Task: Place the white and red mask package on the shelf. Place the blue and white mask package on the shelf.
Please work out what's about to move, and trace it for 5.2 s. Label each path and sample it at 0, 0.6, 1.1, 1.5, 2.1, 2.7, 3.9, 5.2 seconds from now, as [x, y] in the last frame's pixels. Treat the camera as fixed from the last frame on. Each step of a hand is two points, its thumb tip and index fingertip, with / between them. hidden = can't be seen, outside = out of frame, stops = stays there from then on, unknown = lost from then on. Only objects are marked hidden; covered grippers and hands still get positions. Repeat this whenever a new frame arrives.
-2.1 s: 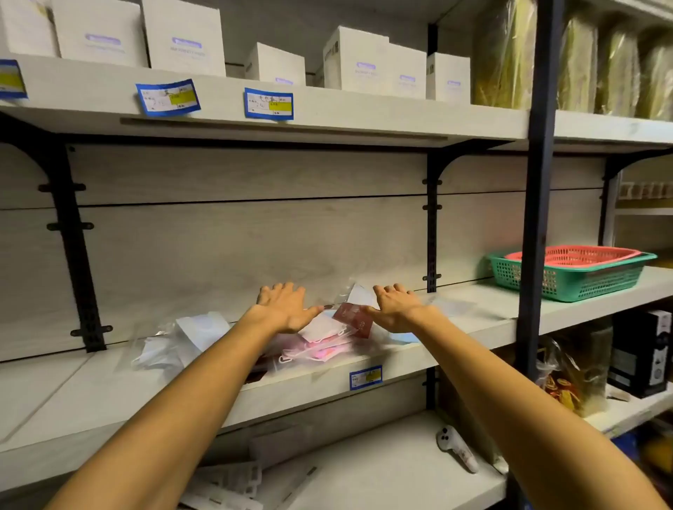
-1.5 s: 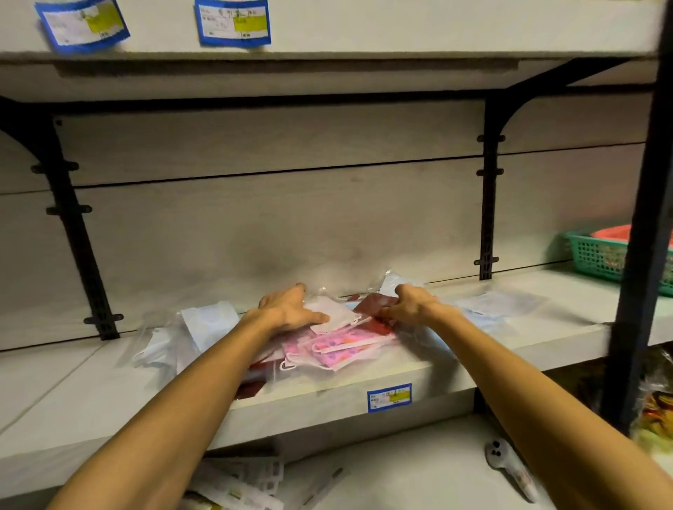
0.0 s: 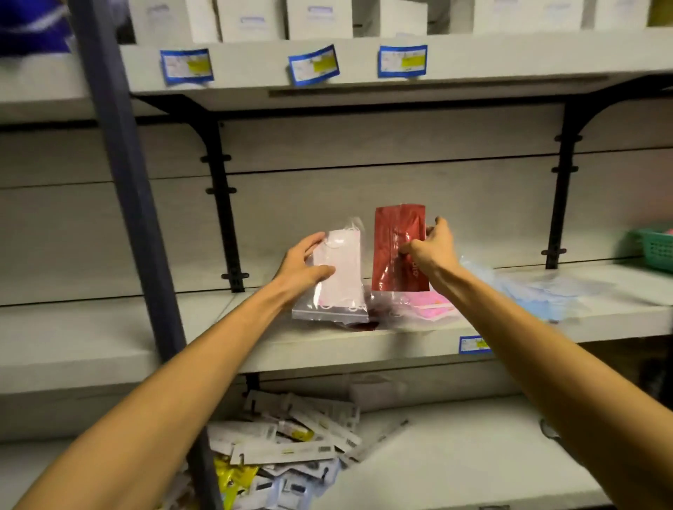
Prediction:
pinkish-white mask package: [336, 271] [21, 336] outside outside outside outside hidden hidden
dark red mask package: [400, 248] [138, 327] [57, 319] [36, 312] outside outside [5, 324] [5, 324]
left hand: [331, 273]/[323, 236] [27, 343]/[31, 280] outside outside outside outside [266, 348]/[276, 327] [305, 264]/[285, 237]
right hand: [404, 248]/[425, 228] [155, 310]/[146, 297] [57, 309]/[66, 298] [37, 301]/[36, 298] [6, 321]/outside [0, 316]/[39, 300] [316, 361]/[326, 336] [365, 277]/[368, 285]

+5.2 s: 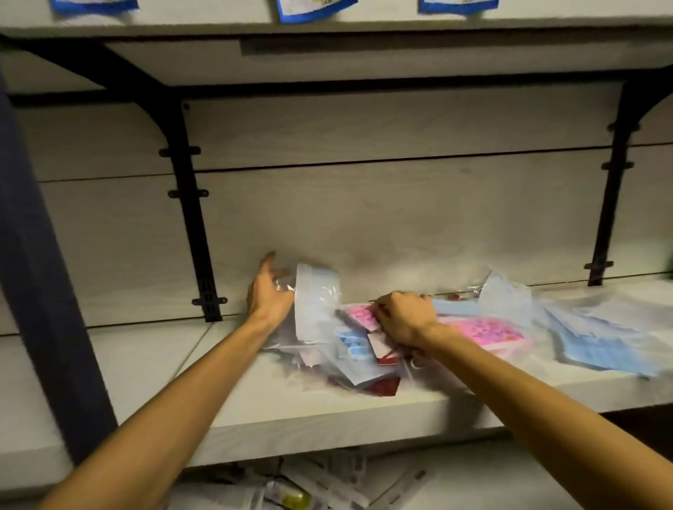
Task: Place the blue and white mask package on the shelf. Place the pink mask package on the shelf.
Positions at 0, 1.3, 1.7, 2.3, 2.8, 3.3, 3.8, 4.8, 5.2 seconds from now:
light blue mask package: [316, 302] [129, 439] outside outside outside [6, 373] stops
white and pale blue mask package: [363, 352] [285, 379] outside outside outside outside [7, 376] stops
left hand: [297, 289]/[271, 253] [88, 390]/[84, 402] outside outside outside outside outside [258, 461]/[273, 437] [368, 323]/[360, 311]
right hand: [375, 305]/[378, 314] [307, 355]/[279, 355] outside outside [2, 254]/outside outside outside/[10, 363] [366, 485]/[386, 434] [469, 340]/[510, 321]

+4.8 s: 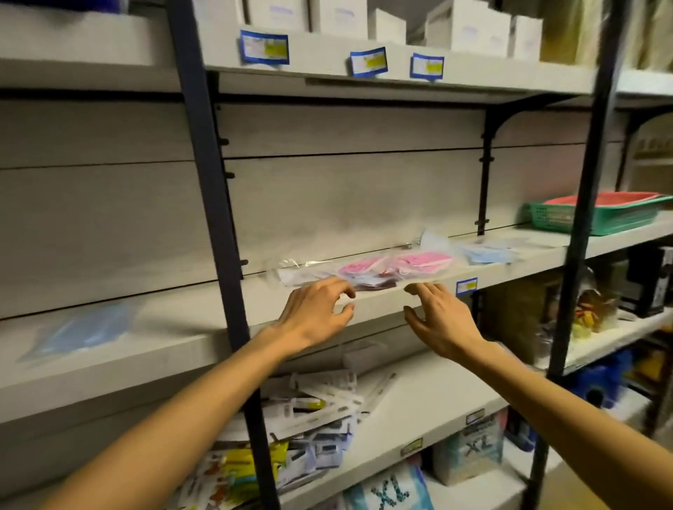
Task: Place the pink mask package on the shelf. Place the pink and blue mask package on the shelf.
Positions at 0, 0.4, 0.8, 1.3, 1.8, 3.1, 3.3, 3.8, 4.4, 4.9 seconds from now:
pink patterned mask package: [363, 267] [363, 267] [363, 264] [366, 253] [334, 260] outside outside outside outside outside
pink patterned mask package: [422, 260] [422, 260] [415, 266] [402, 254] [366, 245] outside outside outside outside outside
left hand: [353, 303]/[354, 296] [370, 254]/[360, 250] [374, 260]/[352, 243] [379, 234]/[342, 231] [334, 256]/[315, 237] outside outside outside outside [147, 343]/[151, 312]
right hand: [404, 308]/[406, 289] [428, 254]/[446, 244] [427, 257]/[447, 261] [434, 242]/[431, 241] [407, 243]/[399, 231] outside outside outside outside [203, 338]/[194, 320]

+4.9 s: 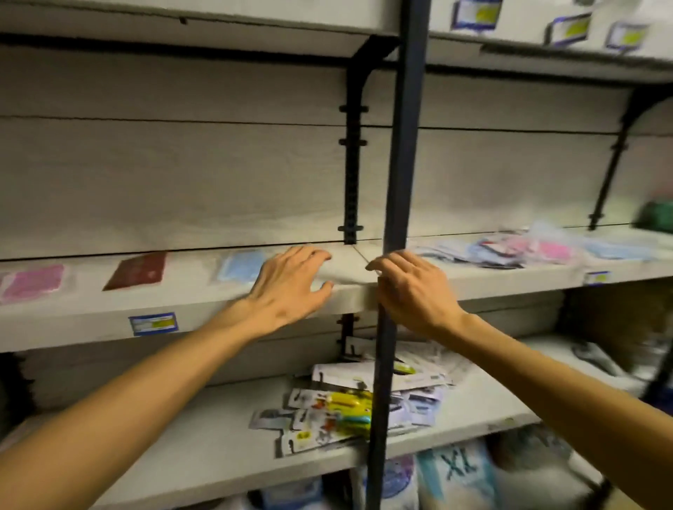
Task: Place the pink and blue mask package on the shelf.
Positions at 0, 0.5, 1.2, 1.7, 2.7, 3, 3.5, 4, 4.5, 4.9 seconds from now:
pink patterned mask package: [551, 251] [551, 251] [551, 251] [559, 241] [482, 240] [374, 283] [206, 313] [107, 282] [30, 283] [20, 299]
blue patterned mask package: hidden hidden [632, 235] [613, 240] [545, 224] [448, 262] [284, 274] [186, 236] [93, 254] [71, 278]
left hand: [331, 282]/[329, 257] [519, 279]/[507, 264] [571, 249]/[542, 230] [567, 246]/[544, 222] [485, 238]/[464, 197] [379, 281]/[366, 242] [203, 309]/[191, 278] [90, 277]/[81, 255] [4, 276]/outside [38, 274]/[44, 275]
right hand: [380, 285]/[371, 268] [571, 290]/[575, 269] [638, 242]/[657, 236] [605, 241]/[612, 246] [557, 200]/[555, 206] [468, 226]/[459, 232] [305, 246]/[295, 258] [206, 205]/[200, 215] [115, 222]/[106, 228] [96, 260]/[111, 266]

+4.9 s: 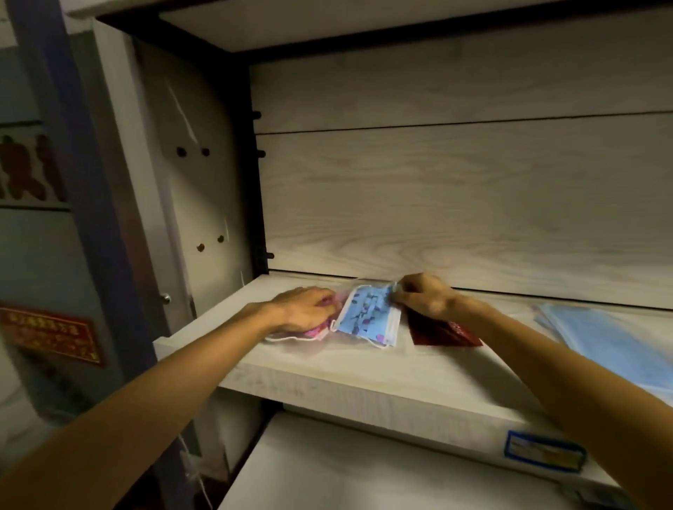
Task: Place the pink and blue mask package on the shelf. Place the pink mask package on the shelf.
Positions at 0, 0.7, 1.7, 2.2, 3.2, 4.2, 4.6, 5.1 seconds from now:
pink patterned mask package: [313, 321] [319, 320] [276, 301] stops
blue patterned mask package: [369, 313] [374, 328] [394, 324] stops
left hand: [341, 303]/[337, 301] [366, 292]/[367, 282] [383, 299]/[370, 276] outside unknown
right hand: [389, 294]/[403, 304] [396, 318]/[403, 312] [445, 305]/[443, 279] outside unknown

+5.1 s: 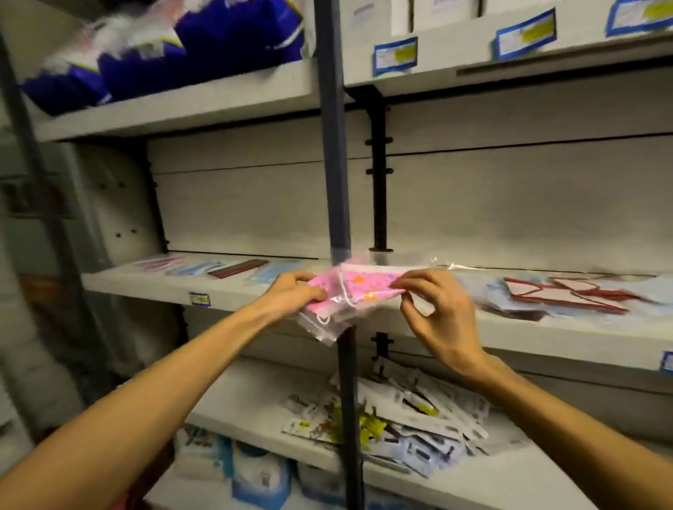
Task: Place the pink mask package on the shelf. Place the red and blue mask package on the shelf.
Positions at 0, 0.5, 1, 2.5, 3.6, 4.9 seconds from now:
pink patterned mask package: [331, 294] [201, 292] [168, 262] [133, 256] hidden hidden
pink patterned mask package: [370, 286] [234, 302] [191, 266] [138, 255] hidden hidden
light blue mask package: outside outside outside outside outside [646, 278]
left hand: [324, 296]/[321, 286] [190, 289]/[195, 291] [162, 267]/[163, 265] [185, 245]/[187, 240] [492, 322]/[494, 305] [577, 282]/[571, 286]
right hand: [401, 297]/[393, 285] [257, 306]/[246, 297] [208, 263]/[201, 259] [198, 254]/[216, 239] [569, 366]/[593, 327] outside/[672, 279]

